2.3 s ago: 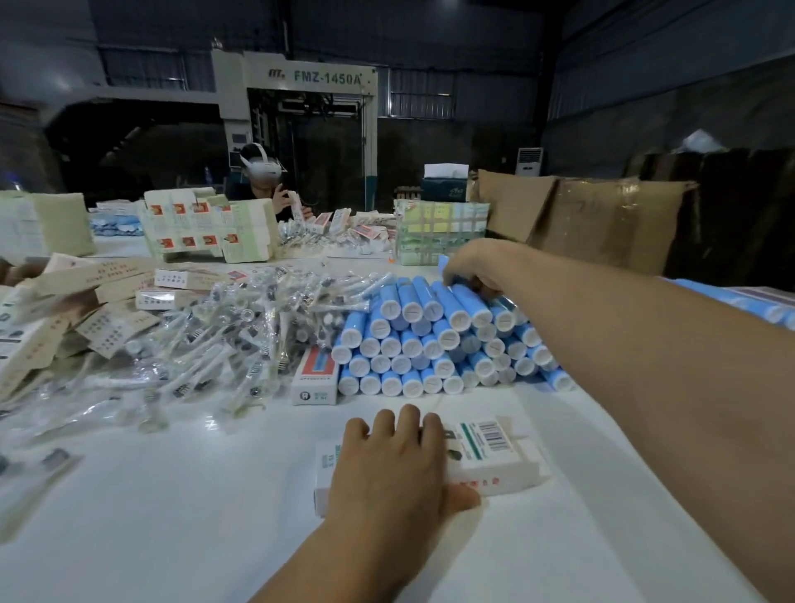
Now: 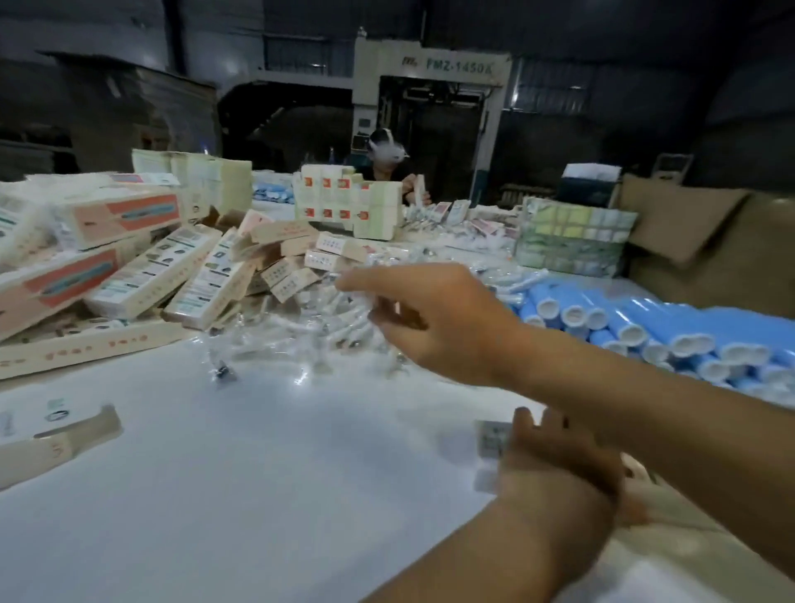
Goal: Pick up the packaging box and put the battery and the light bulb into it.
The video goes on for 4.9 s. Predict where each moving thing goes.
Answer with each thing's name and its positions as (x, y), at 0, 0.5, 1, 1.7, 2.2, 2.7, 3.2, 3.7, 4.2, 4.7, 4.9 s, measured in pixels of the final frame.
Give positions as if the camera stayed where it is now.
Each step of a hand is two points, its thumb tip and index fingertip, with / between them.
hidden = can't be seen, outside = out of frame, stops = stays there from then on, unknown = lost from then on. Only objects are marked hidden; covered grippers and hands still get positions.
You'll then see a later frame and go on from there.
white and red packaging box: hidden (591, 448) (596, 441) (577, 434) (584, 445) (608, 438) (587, 447) (589, 440) (593, 440) (588, 443) (581, 446)

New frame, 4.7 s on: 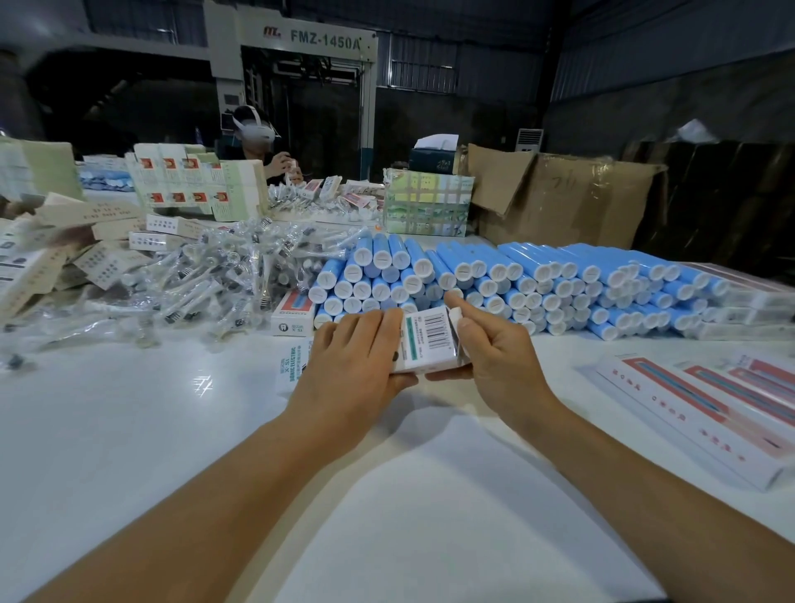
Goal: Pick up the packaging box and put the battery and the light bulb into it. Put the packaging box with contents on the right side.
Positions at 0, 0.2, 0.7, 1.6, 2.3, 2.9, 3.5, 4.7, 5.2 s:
white and red packaging box: (373, 352) (371, 357) (374, 355) (370, 366) (370, 327) (422, 318) (713, 421) hidden hidden
left hand: (403, 382)/(385, 319) (405, 390)/(384, 328) (409, 383)/(382, 324) (406, 396)/(383, 334) (406, 322)/(377, 285) (388, 334)/(394, 348) (395, 393)/(404, 393) unknown
right hand: (456, 320)/(441, 289) (453, 326)/(437, 300) (441, 326)/(443, 287) (440, 328)/(437, 334) (453, 305)/(440, 300) (419, 324)/(426, 277) (693, 417)/(686, 378) unknown

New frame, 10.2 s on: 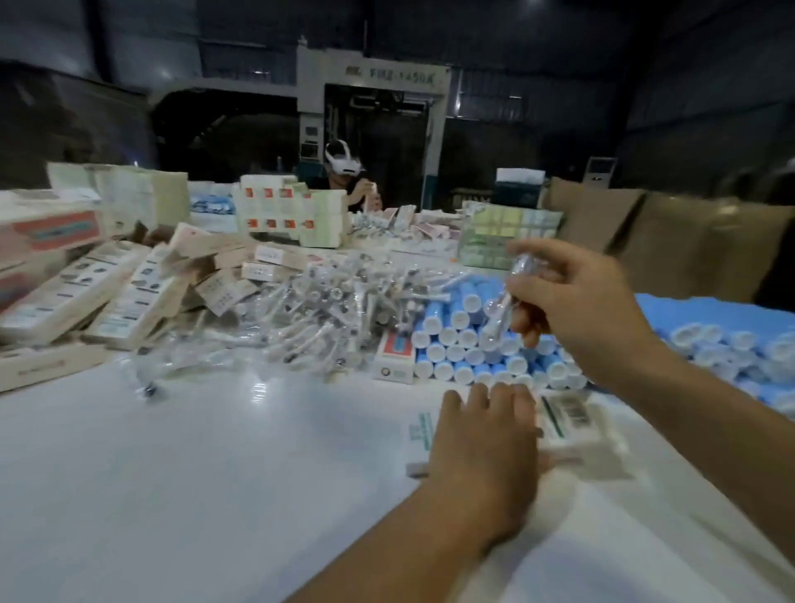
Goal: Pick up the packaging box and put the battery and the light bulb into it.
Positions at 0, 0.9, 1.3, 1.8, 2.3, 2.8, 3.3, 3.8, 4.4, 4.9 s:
white and red packaging box: hidden (499, 415) (500, 423) (506, 436) (518, 430) (524, 436) (523, 424) (526, 423) (517, 434) (510, 425)

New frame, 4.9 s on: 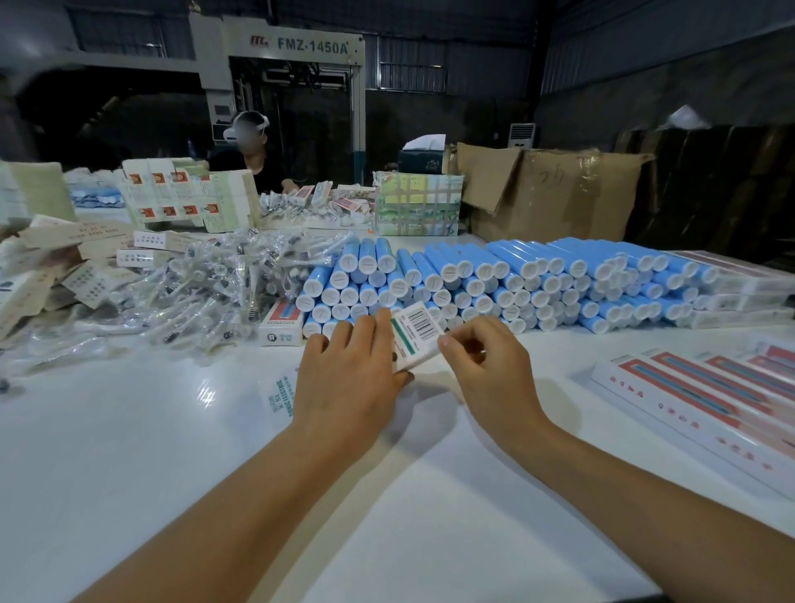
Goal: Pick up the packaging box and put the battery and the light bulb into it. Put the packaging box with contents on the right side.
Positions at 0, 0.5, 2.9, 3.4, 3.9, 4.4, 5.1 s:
white and red packaging box: (360, 361) (347, 323) hidden hidden hidden (667, 402) (667, 402)
white and red packaging box: hidden hidden outside outside (178, 384) (354, 375) (346, 367)
left hand: (416, 357)/(383, 288) (350, 267)/(359, 258) unknown
right hand: (442, 338)/(444, 348) (417, 336)/(416, 296) unknown

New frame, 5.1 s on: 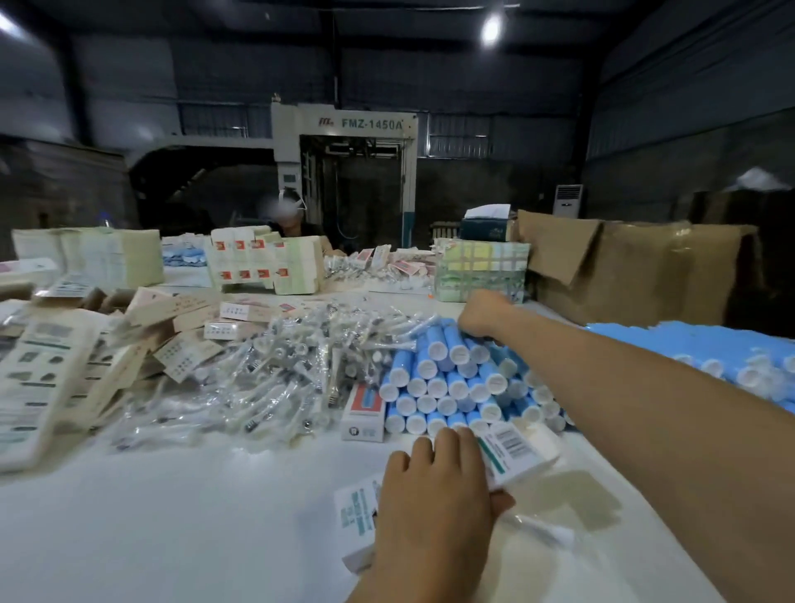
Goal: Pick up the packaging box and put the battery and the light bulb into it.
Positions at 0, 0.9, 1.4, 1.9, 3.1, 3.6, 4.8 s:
white and red packaging box: (447, 487) (472, 495) (446, 475) (430, 460) (457, 480) (434, 471) (461, 482)
blue cylindrical battery: (472, 338) (624, 429) hidden hidden hidden hidden hidden
left hand: (507, 482)/(465, 410) (563, 507)/(490, 434) (511, 472)/(466, 405) (487, 454)/(440, 390) (524, 485)/(477, 410) (491, 456)/(443, 394) (528, 473)/(476, 407)
right hand: (465, 316)/(475, 325) (628, 420)/(654, 385) (604, 437)/(595, 452) (502, 493)/(476, 474) (556, 413)/(552, 424) (540, 438)/(535, 441) (545, 416)/(509, 434)

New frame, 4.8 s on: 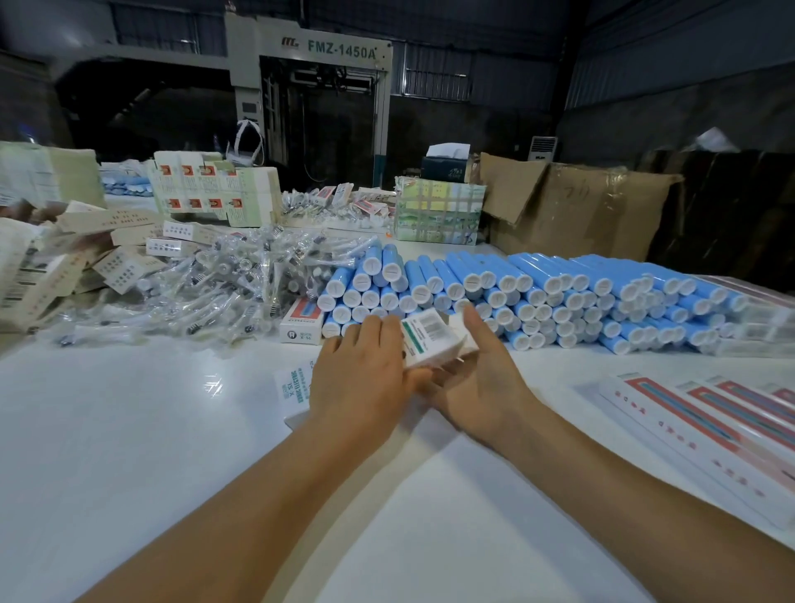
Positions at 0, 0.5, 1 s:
left hand: (429, 354)/(394, 305) (449, 367)/(407, 320) (421, 385)/(387, 332)
right hand: (446, 307)/(422, 328) (429, 319)/(430, 326) (447, 314)/(441, 290)

